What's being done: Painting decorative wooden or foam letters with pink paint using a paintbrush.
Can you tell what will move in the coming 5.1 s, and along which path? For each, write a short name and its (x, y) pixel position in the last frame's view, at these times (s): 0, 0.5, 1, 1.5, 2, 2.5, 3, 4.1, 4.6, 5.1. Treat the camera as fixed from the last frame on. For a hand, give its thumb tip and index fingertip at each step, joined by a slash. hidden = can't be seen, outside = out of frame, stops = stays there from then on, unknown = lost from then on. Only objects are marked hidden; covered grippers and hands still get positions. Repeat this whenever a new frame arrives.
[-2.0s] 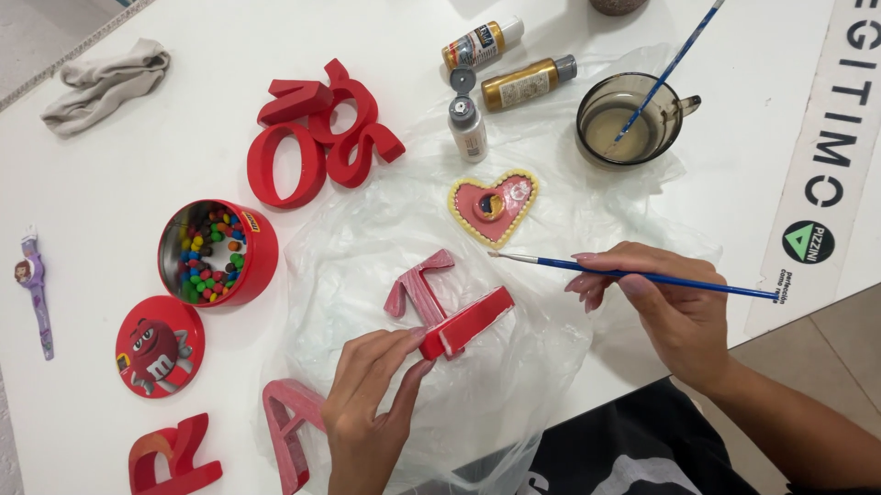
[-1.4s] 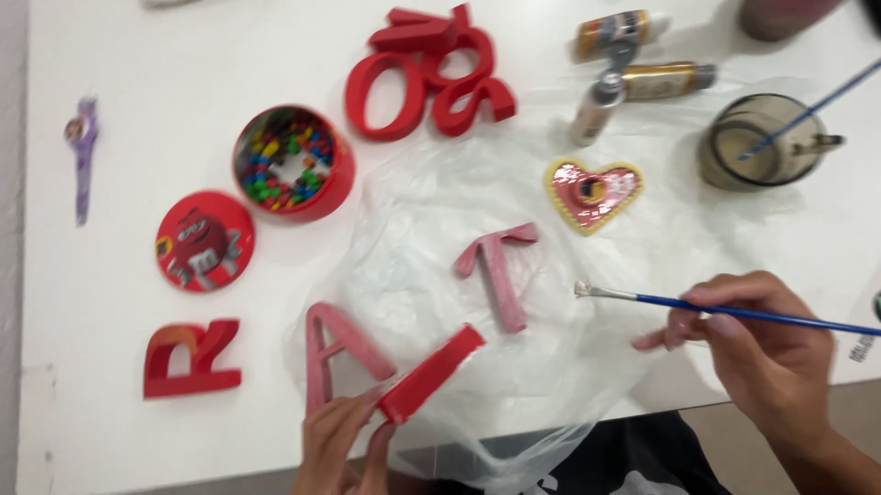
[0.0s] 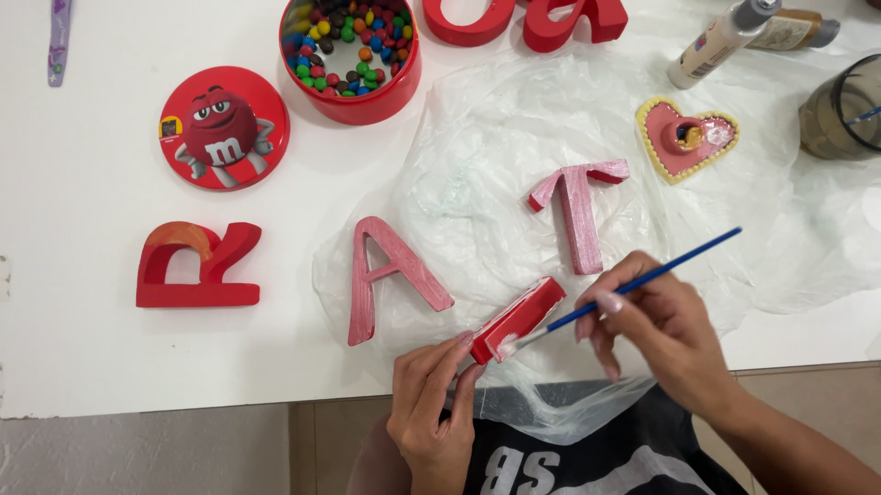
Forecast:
blue paintbrush: (622, 289) (612, 277) (633, 278) (605, 270) (659, 267) (648, 277) (641, 287) outside (868, 141) (877, 210)
red letter I: (518, 320) (517, 319) (520, 319) (518, 318) (521, 320) (522, 319) (521, 319) hidden hidden (538, 328)
right hand: (611, 295)/(591, 303) (602, 283)/(588, 289) (611, 278)/(604, 293) (589, 270)/(594, 284) (628, 265)/(633, 284) (618, 281)/(614, 295) (613, 290)/(600, 304) (839, 123)/(819, 119) (842, 131)/(816, 132) (853, 217)/(823, 204)

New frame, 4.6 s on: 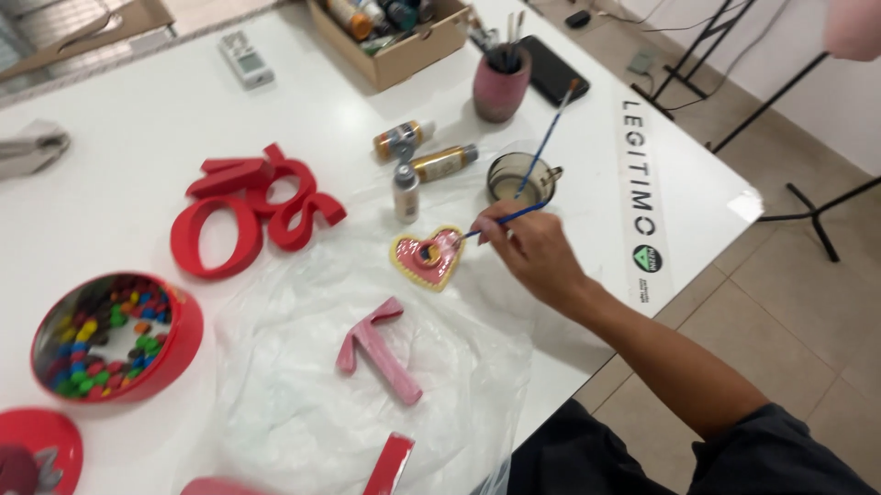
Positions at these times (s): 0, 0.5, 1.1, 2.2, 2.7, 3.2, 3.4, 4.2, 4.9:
blue paintbrush: (504, 220) (521, 267) (500, 362) (490, 342) (479, 347) (461, 377) (485, 346) (465, 383) (507, 360)
red letter I: hidden (402, 469) (409, 478) hidden hidden (398, 492) (409, 474) stops
right hand: (484, 223)/(480, 226) (511, 279)/(499, 275) (477, 391)/(465, 400) (473, 362)/(472, 372) (460, 362)/(463, 371) (448, 393)/(442, 404) (460, 371)/(457, 390) (444, 402)/(436, 417) (477, 387)/(472, 399)

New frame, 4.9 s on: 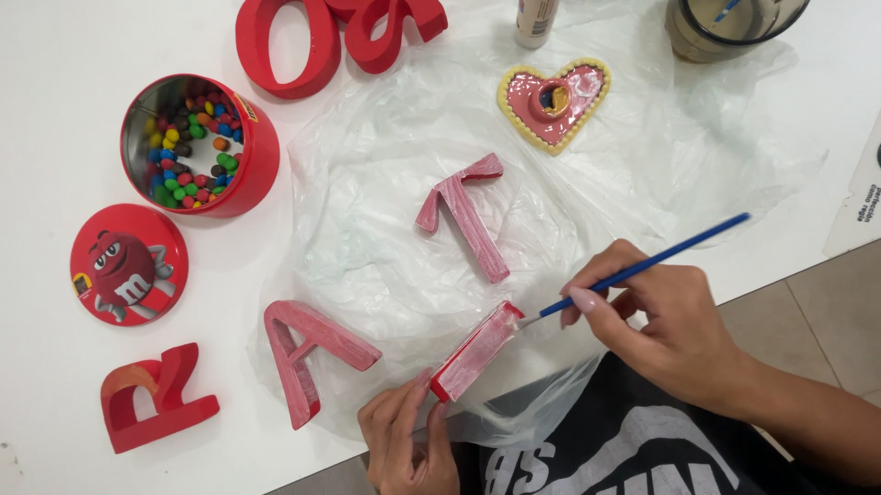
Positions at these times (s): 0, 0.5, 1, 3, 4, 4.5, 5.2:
blue paintbrush: (630, 271) (625, 277) (609, 306) outside (764, 217) (745, 231) (765, 211)
red letter I: (478, 352) (475, 352) (474, 353) (424, 377) (447, 351) (443, 355) (480, 367)
left hand: (440, 393)/(421, 382) (435, 395)/(424, 381) (433, 397)/(422, 382) (145, 404)/(171, 370) (414, 371)/(409, 351) (414, 373)/(409, 348) (427, 396)/(426, 367)
right hand: (580, 295)/(568, 304) (575, 299)/(571, 297) (558, 312)/(560, 316) (836, 266)/(825, 262) (749, 259)/(677, 273) (735, 260)/(674, 280) (745, 267)/(689, 292)

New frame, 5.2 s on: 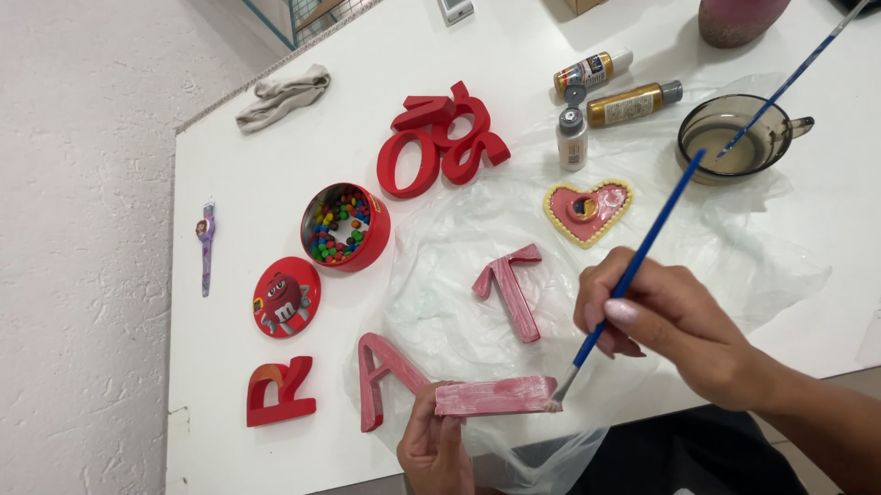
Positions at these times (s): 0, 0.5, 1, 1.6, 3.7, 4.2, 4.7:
blue paintbrush: (628, 278) (634, 265) (640, 435) (696, 377) (635, 276) (645, 417) (554, 449)
red letter I: (497, 397) (505, 401) (494, 366) (484, 372) hidden hidden (478, 358)
left hand: (452, 409)/(456, 390) (457, 413)/(459, 392) (460, 409)/(451, 393) (447, 417)/(437, 401) unknown
right hand: (611, 307)/(592, 325) (610, 302)/(593, 320) (588, 430)/(573, 416) (635, 363)/(630, 354) (606, 288)/(589, 297) (616, 402)/(616, 393) (556, 438)/(541, 436)

